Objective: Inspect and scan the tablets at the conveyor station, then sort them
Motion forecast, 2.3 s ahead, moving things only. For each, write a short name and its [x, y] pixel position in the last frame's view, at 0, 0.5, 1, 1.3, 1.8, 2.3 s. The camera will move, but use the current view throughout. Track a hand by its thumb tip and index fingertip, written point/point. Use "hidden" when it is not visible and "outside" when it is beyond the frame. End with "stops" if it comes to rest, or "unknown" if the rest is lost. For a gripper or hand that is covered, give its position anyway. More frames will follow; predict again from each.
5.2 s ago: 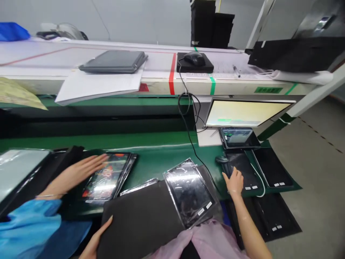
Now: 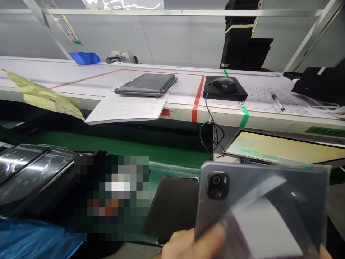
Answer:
tablet in clear sleeve: hidden [224, 215] [235, 219] [232, 216] [243, 217] [226, 223]
tablet in clear sleeve: hidden hidden hidden [173, 245] [148, 251] [162, 215]
black foam sheet: [174, 207] [190, 216] [193, 222] stops

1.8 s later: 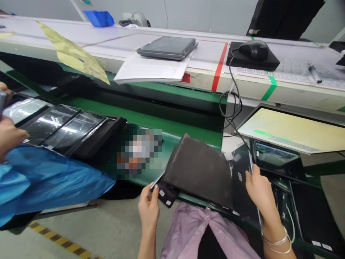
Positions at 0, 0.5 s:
tablet in clear sleeve: [244, 181] [228, 184]
tablet in clear sleeve: [164, 190] [178, 165]
left hand: [157, 186]/[157, 184] [166, 194]/[165, 188]
right hand: [248, 173]/[251, 168] [237, 171]/[236, 167]

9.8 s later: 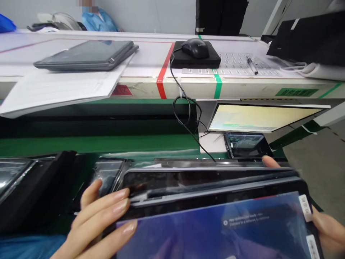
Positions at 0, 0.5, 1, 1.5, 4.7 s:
tablet in clear sleeve: hidden [201, 175] [218, 182] [217, 184] [300, 235]
tablet in clear sleeve: [216, 229] [182, 187] [172, 186] [174, 184] [256, 233]
black foam sheet: hidden [195, 186] [195, 186] [195, 186] [277, 234]
left hand: [109, 240]/[134, 240] [170, 190]/[166, 181] [164, 181]/[161, 171] [190, 167]/[187, 160] [243, 227]/[233, 222]

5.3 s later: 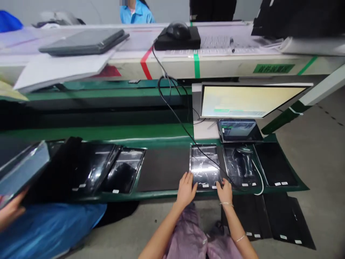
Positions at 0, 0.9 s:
tablet in clear sleeve: [205, 167] [184, 161]
left hand: [195, 184]/[193, 175] [180, 162]/[180, 158]
right hand: [216, 179]/[219, 178] [181, 178]/[180, 172]

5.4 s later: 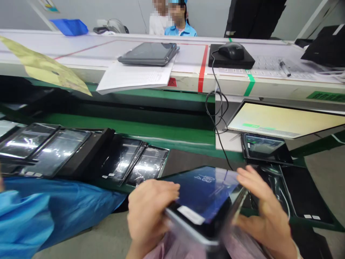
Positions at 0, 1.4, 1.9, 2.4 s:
tablet in clear sleeve: [204, 196] hidden [210, 222] [213, 213]

